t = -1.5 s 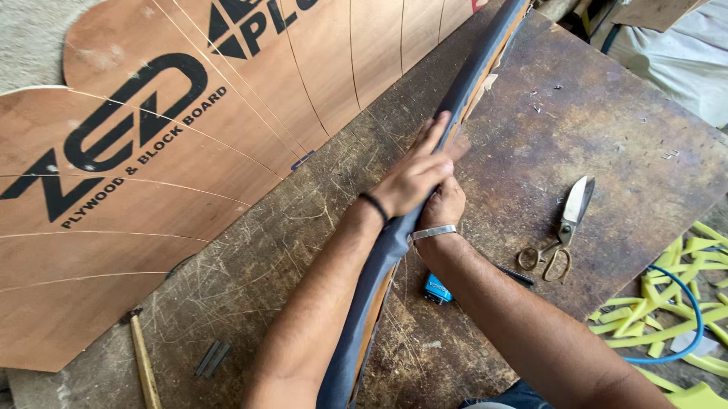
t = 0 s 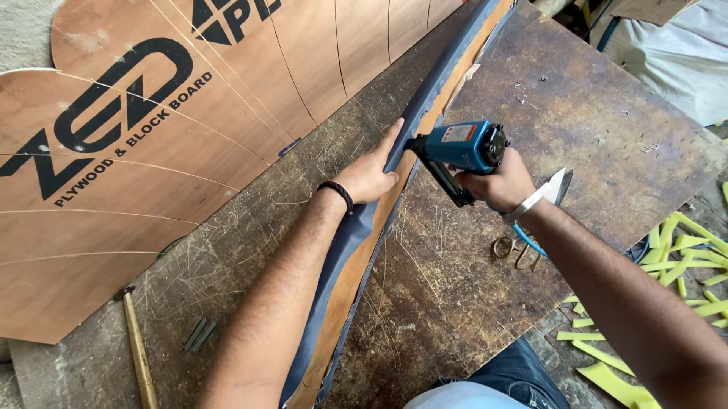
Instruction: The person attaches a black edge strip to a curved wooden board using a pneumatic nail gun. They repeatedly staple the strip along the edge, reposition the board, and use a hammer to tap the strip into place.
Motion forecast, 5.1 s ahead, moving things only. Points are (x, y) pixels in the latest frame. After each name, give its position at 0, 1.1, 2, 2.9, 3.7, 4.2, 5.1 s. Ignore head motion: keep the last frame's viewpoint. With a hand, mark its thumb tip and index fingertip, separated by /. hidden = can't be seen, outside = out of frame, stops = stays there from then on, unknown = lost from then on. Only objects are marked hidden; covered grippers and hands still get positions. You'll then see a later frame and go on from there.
curved wooden board with dark fabric: (407, 148) (397, 164) (428, 157) (427, 143) (434, 139) (435, 147) (423, 146)
blue pneumatic staple gun: (466, 153) (432, 212) (438, 250) (444, 247) (487, 143) (474, 180) (447, 259)
left hand: (396, 179)/(396, 115) (375, 202)/(368, 154) (397, 181)/(403, 154) (416, 182)/(412, 126) (414, 185)/(411, 128) (420, 199)/(411, 123) (372, 226)/(378, 183)
right hand: (459, 183)/(459, 166) (436, 239)/(442, 227) (451, 141)/(430, 155) (445, 270)/(456, 231) (473, 170)/(472, 150) (464, 204)/(467, 183) (440, 283)/(443, 267)

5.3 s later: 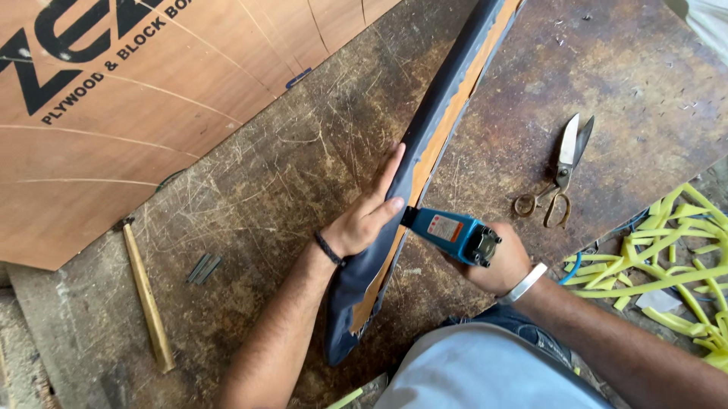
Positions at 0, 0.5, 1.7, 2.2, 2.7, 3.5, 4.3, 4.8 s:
curved wooden board with dark fabric: (441, 114) (425, 117) (483, 106) (503, 107) (489, 109) (478, 121) (450, 146) (443, 151)
blue pneumatic staple gun: (453, 236) (457, 218) (450, 255) (494, 229) (498, 229) (475, 188) (461, 246) (510, 231)
left hand: (400, 200)/(395, 147) (361, 282)/(342, 215) (457, 184)/(448, 119) (447, 188)/(443, 129) (423, 211)/(416, 155) (424, 217)/(412, 160) (393, 233)/(395, 200) (375, 239)/(384, 216)
right hand: (441, 254)/(445, 236) (447, 235)/(452, 198) (467, 166)/(449, 178) (477, 250)/(483, 225) (508, 250)/(511, 219) (493, 215)/(505, 202) (484, 267)/(497, 254) (519, 256)/(516, 217)

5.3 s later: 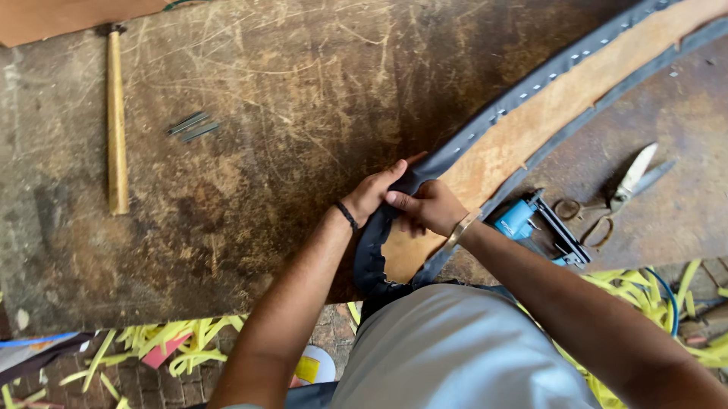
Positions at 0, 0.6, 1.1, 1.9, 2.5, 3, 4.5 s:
curved wooden board with dark fabric: (540, 114) (545, 95) (545, 129) (558, 124) (551, 130) (525, 136) (522, 135)
blue pneumatic staple gun: (532, 225) (532, 225) (522, 218) (521, 203) (474, 214) (460, 222) (545, 234)
left hand: (396, 162)/(427, 160) (408, 175)/(426, 154) (437, 201)/(452, 151) (444, 197)/(460, 140) (431, 207)/(449, 147) (415, 213)/(415, 175) (407, 208)/(406, 175)
right hand: (392, 199)/(406, 224) (403, 214)/(425, 235) (494, 230)/(506, 216) (516, 244)/(531, 232) (479, 246)/(493, 237) (463, 257)/(472, 248) (529, 249)/(537, 250)

